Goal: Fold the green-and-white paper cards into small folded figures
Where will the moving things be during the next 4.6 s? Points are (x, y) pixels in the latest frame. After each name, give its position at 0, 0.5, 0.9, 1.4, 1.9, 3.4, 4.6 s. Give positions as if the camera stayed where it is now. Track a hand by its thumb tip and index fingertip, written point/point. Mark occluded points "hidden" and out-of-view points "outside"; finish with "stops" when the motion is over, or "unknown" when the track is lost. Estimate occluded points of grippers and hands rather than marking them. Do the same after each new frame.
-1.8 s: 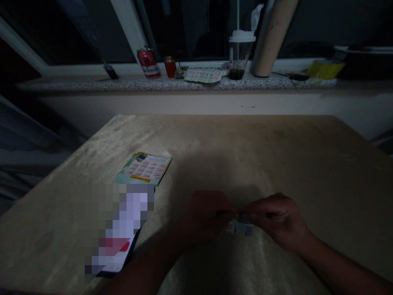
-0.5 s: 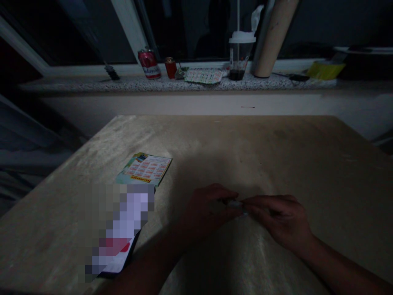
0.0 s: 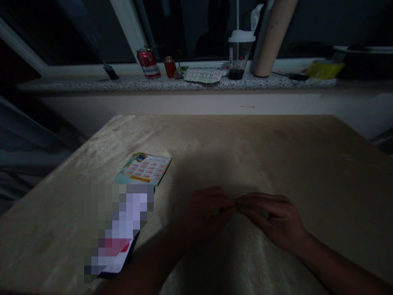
small folded green-and-white paper card: (236, 206) (239, 208) (241, 209) (240, 208) (242, 209) (244, 208) (235, 206)
left hand: (239, 210)/(241, 213) (238, 211)/(240, 213) (239, 213)/(243, 216) (239, 211)/(238, 215) (239, 212)/(239, 211) (242, 218)/(240, 215) (231, 200)/(225, 188)
right hand: (243, 212)/(236, 208) (243, 211)/(236, 209) (245, 207)/(244, 215) (244, 208)/(239, 205) (245, 209)/(242, 208) (249, 202)/(247, 208) (242, 217)/(234, 184)

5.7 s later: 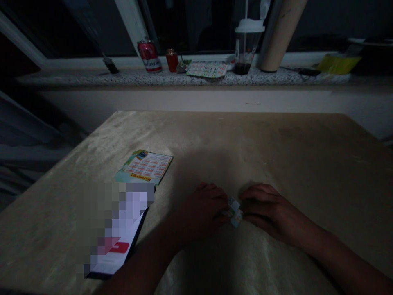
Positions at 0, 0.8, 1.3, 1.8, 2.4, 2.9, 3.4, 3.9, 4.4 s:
left hand: (229, 220)/(230, 217) (230, 214)/(230, 217) (228, 216)/(229, 211) (225, 208)/(222, 209) (225, 202)/(221, 205) (224, 201)/(220, 202) (225, 201)/(221, 200) (224, 208)/(230, 202) (228, 206)/(230, 201)
right hand: (244, 220)/(238, 215) (245, 213)/(240, 213) (244, 213)/(240, 212) (246, 208)/(245, 211) (242, 202)/(245, 209) (242, 200)/(245, 209) (242, 200)/(245, 207) (241, 202)/(245, 209) (240, 205)/(244, 210)

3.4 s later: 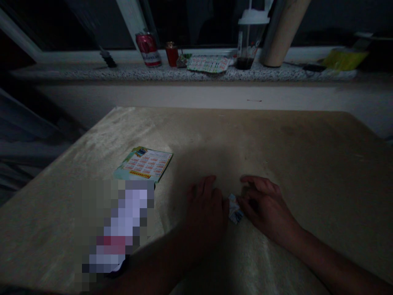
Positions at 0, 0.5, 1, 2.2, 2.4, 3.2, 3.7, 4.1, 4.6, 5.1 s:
left hand: (225, 199)/(221, 198) (224, 206)/(230, 199) stops

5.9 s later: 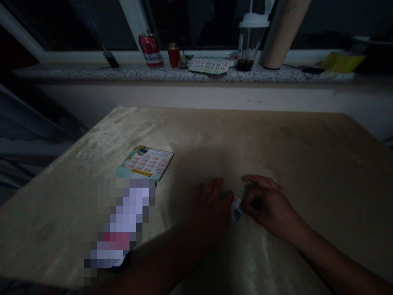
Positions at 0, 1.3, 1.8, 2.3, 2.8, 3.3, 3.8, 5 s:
small folded green-and-white paper card: (236, 210) (236, 207) (242, 203) (251, 217) (246, 204) (252, 201) (249, 195) (244, 194)
left hand: (226, 205)/(231, 197) (230, 202)/(232, 197) (239, 202)/(225, 191) (248, 212)/(233, 195) (241, 202)/(233, 188) (246, 211)/(240, 210) (243, 206)/(239, 210) (238, 200)/(237, 204)
right hand: (245, 203)/(247, 208) (241, 202)/(242, 208) (246, 204)/(246, 211) (258, 210)/(262, 221) (245, 208)/(243, 214) (248, 202)/(249, 209) (247, 202)/(244, 205) (249, 202)/(251, 220)

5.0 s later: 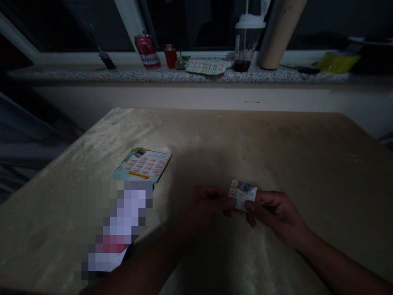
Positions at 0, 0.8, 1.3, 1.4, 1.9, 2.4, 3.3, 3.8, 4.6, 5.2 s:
small folded green-and-white paper card: (243, 196) (242, 195) (244, 194) (243, 193) (244, 195) (249, 199) (252, 203) (257, 210) (262, 221) (252, 198)
left hand: (236, 202)/(235, 206) (235, 201)/(232, 207) (237, 201)/(234, 205) (236, 200)/(232, 204) (237, 203)/(231, 206) (241, 206)/(234, 209) (245, 211)/(237, 215) (253, 219)/(240, 222) (255, 235)/(245, 236) (245, 207)/(240, 215)
right hand: (247, 204)/(249, 222) (249, 211)/(254, 225) (251, 212)/(252, 218) (250, 211)/(251, 218) (247, 211)/(245, 215) (246, 215)/(245, 224) (248, 215)/(248, 227) (252, 215)/(248, 232) (258, 228)/(254, 244) (253, 209)/(256, 220)

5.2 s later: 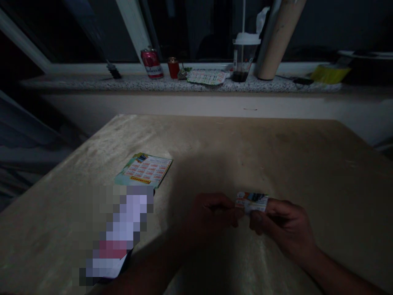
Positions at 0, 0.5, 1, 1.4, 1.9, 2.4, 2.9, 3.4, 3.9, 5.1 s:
small folded green-and-white paper card: (251, 203) (243, 205) (241, 204) (246, 207) (248, 216) (246, 212) (241, 204) (242, 199) (240, 200) (243, 207)
left hand: (244, 212)/(239, 220) (236, 205)/(232, 210) (235, 206)/(234, 205) (233, 212)/(237, 206) (237, 223)/(246, 214) (235, 223)/(239, 213) (237, 219)/(245, 213) (236, 208)/(238, 209) (234, 203)/(232, 208) (241, 208)/(241, 210)
right hand: (251, 214)/(255, 225) (243, 214)/(246, 223) (250, 209)/(245, 209) (255, 207)/(250, 202) (254, 219)/(250, 214) (255, 217)/(252, 213) (252, 220)/(248, 213) (253, 210)/(248, 208) (248, 204)/(248, 211) (245, 208)/(254, 221)

